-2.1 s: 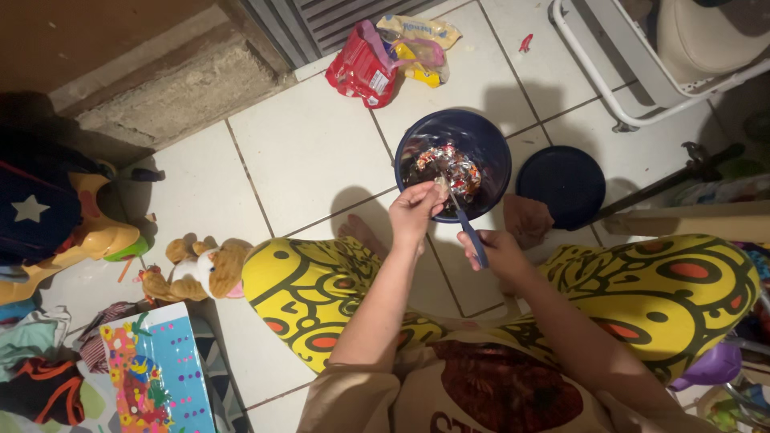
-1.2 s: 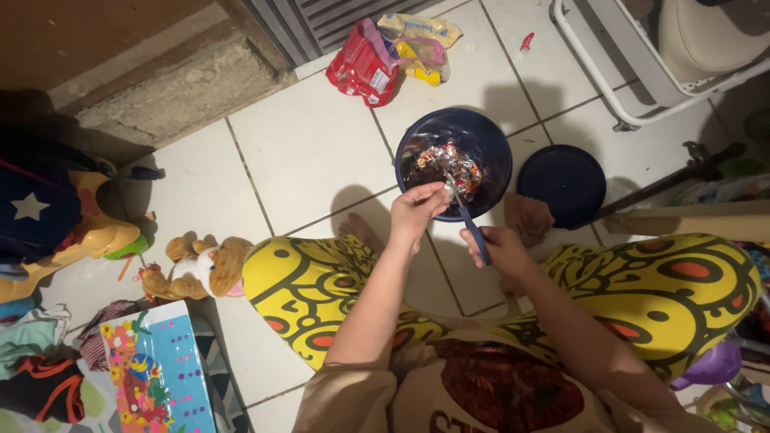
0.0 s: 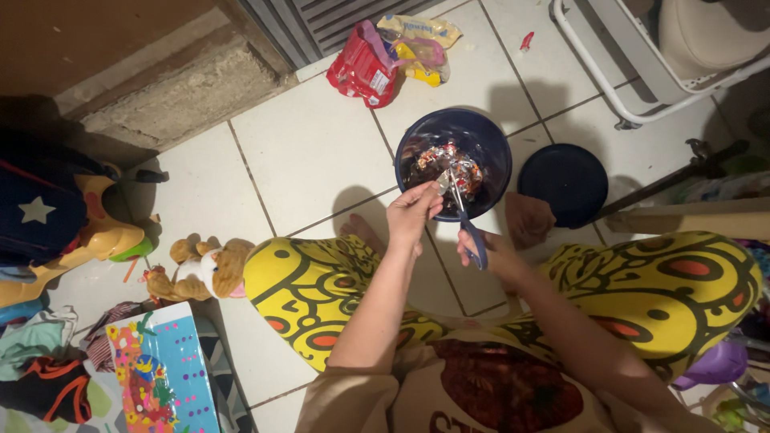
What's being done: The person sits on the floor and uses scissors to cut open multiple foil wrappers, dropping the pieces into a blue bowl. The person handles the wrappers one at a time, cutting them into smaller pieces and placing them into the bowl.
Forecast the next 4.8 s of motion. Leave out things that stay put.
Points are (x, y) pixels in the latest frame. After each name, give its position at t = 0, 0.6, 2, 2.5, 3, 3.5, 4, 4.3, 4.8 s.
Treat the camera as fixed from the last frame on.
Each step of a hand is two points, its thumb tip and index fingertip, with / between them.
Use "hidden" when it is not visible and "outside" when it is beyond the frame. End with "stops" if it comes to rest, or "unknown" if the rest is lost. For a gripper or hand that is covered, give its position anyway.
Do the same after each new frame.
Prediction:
left hand: (435, 188)/(436, 185) (450, 192)/(452, 189) (444, 188)/(445, 185) (446, 193)/(446, 190) (438, 188)/(437, 185) (443, 190)/(444, 186) (445, 190)/(446, 188) (440, 187)/(440, 184) (446, 190)/(447, 189)

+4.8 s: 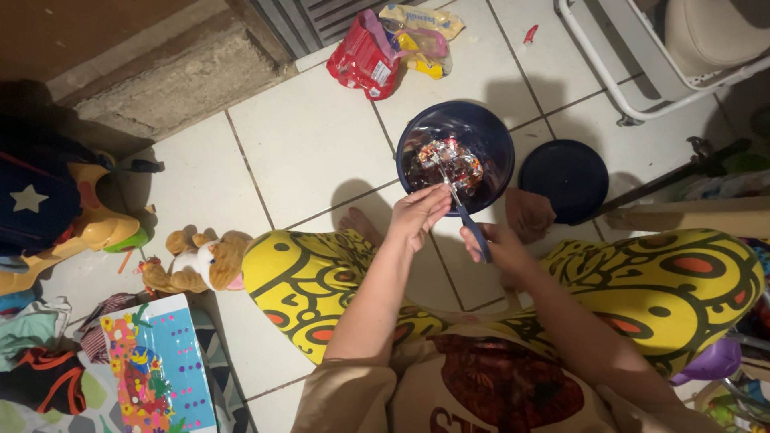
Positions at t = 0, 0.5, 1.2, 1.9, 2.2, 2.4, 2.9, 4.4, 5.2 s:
blue-handled scissors: (466, 216) (474, 211) (484, 164) (494, 159) (496, 143) (491, 157) (476, 268) (513, 190) (512, 190)
silver and green foil wrapper: hidden hidden hidden (374, 127) (374, 127) (374, 127) (367, 178) (460, 246) (481, 239)
red pouch with pink strip: (363, 60) (363, 60) (363, 60) (327, 128) (288, 182) (287, 237) (251, 288) stops
yellow and blue pouch: (423, 37) (423, 37) (423, 37) (420, 122) (437, 135) (432, 144) (353, 211) stops
left hand: (444, 189)/(445, 187) (434, 187)/(431, 181) (425, 174)/(415, 139) (381, 179)/(353, 149) (351, 236)/(345, 219) (364, 241)/(367, 235) (413, 215)/(390, 175) (459, 243)/(457, 232) (446, 212)/(444, 213)
right hand: (462, 231)/(469, 248) (477, 212)/(473, 242) (482, 174)/(479, 202) (483, 166)/(485, 193) (477, 156)/(480, 173) (474, 172)/(473, 187) (475, 295)/(486, 306) (478, 230)/(483, 211) (477, 211)/(504, 190)

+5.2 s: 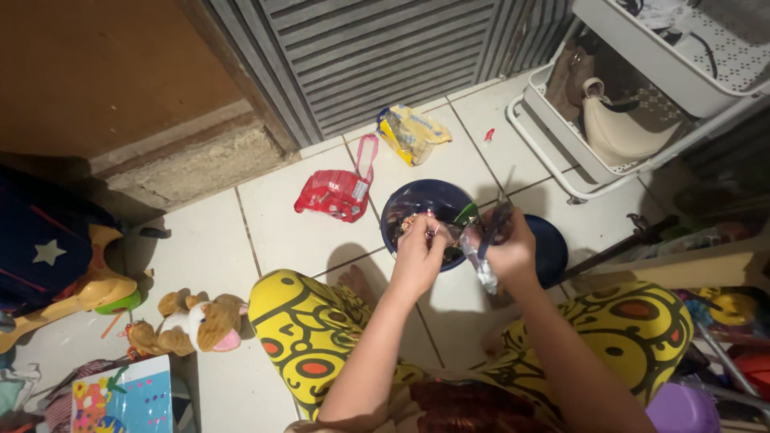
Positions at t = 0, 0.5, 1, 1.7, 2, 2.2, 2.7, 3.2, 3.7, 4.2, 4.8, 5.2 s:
blue-handled scissors: (496, 216) (483, 217) (498, 204) (470, 218) (505, 204) (522, 197) (533, 195) (520, 186) (507, 202) (575, 205) (472, 255) (465, 252)
silver and green foil wrapper: (472, 250) (474, 258) (475, 249) (462, 261) (461, 252) (469, 245) (471, 234) (469, 238) (448, 228) (497, 261) (418, 210) (412, 216)
left hand: (441, 229)/(439, 232) (466, 243)/(462, 219) (441, 231)/(445, 216) (451, 237)/(455, 224) (442, 225)/(440, 219) (434, 220)/(432, 216) (443, 220)/(419, 200) (449, 223)/(447, 216) (419, 213)/(416, 201) (475, 251)/(491, 243) (389, 208)/(391, 203) (395, 213)/(403, 213)
right hand: (466, 234)/(488, 217) (469, 237)/(486, 219) (484, 228)/(497, 215) (474, 232)/(487, 217) (484, 223)/(495, 212) (493, 216)/(507, 210) (495, 209)/(510, 202) (484, 203)/(495, 198) (481, 223)/(492, 211) (557, 205)/(554, 213) (471, 263)/(457, 270) (464, 258)/(451, 275)

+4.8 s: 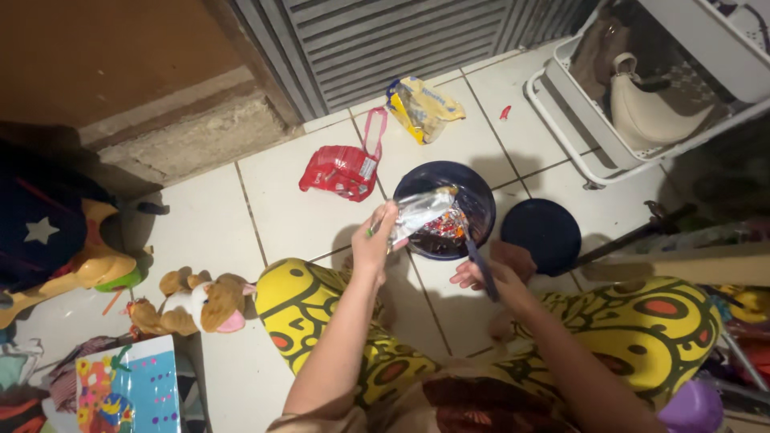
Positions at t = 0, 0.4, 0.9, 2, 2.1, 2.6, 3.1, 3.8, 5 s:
blue-handled scissors: (476, 256) (469, 254) (450, 262) (475, 244) (474, 244) (473, 245) (470, 248) (474, 258) (477, 252)
silver and green foil wrapper: (421, 213) (417, 220) (449, 229) (427, 219) (426, 220) (427, 225) (420, 225) (418, 211) (428, 226)
left hand: (392, 211)/(393, 205) (398, 215)/(405, 214) (424, 222)/(428, 218) (405, 221)/(404, 209) (405, 222)/(405, 210) (403, 230)/(405, 215) (401, 219)/(395, 215) (396, 219)/(394, 205) (406, 219)/(403, 220)
right hand: (476, 265)/(461, 270) (468, 260)/(455, 277) (446, 278)/(446, 283) (469, 247)/(471, 271) (469, 249)/(469, 268) (467, 250)/(469, 272) (471, 253)/(476, 282) (468, 268)/(482, 290) (477, 261)/(482, 283)

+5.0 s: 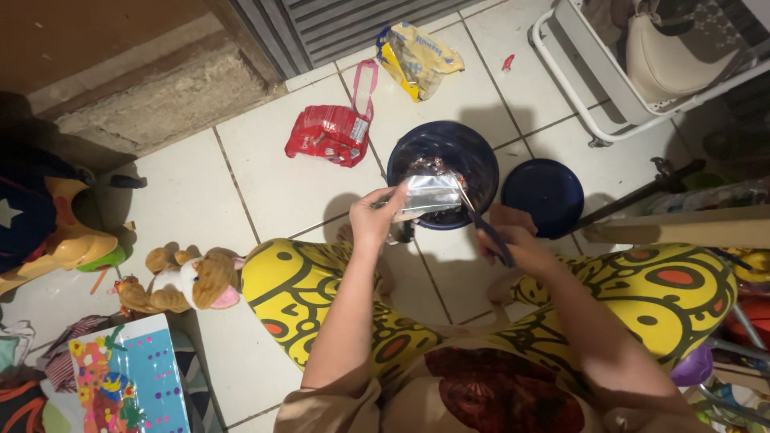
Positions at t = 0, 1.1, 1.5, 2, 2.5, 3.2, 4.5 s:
right hand: (481, 232)/(485, 254) (480, 228)/(485, 255) (484, 231)/(494, 258) (481, 233)/(491, 255) (475, 229)/(474, 258) (464, 221)/(466, 251) (472, 217)/(476, 247)

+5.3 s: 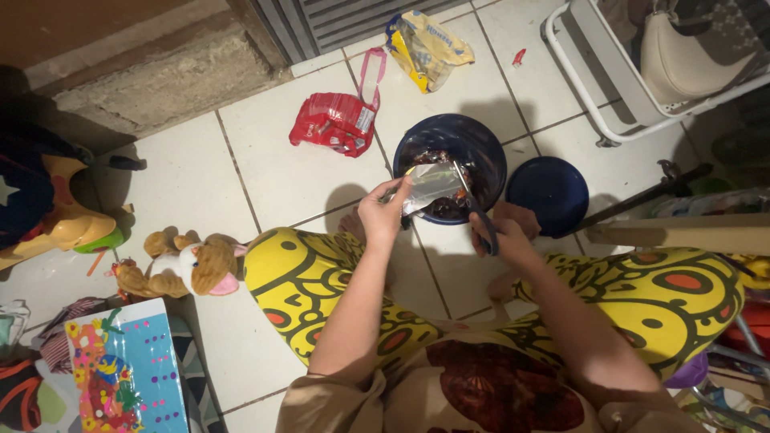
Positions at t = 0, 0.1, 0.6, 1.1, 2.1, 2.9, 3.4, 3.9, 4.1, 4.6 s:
right hand: (474, 215)/(475, 247) (477, 214)/(477, 246) (478, 216)/(494, 243) (476, 220)/(473, 251) (467, 219)/(459, 249) (465, 218)/(458, 249) (460, 217)/(459, 249) (464, 215)/(461, 246) (466, 214)/(466, 244) (474, 218)/(481, 248)

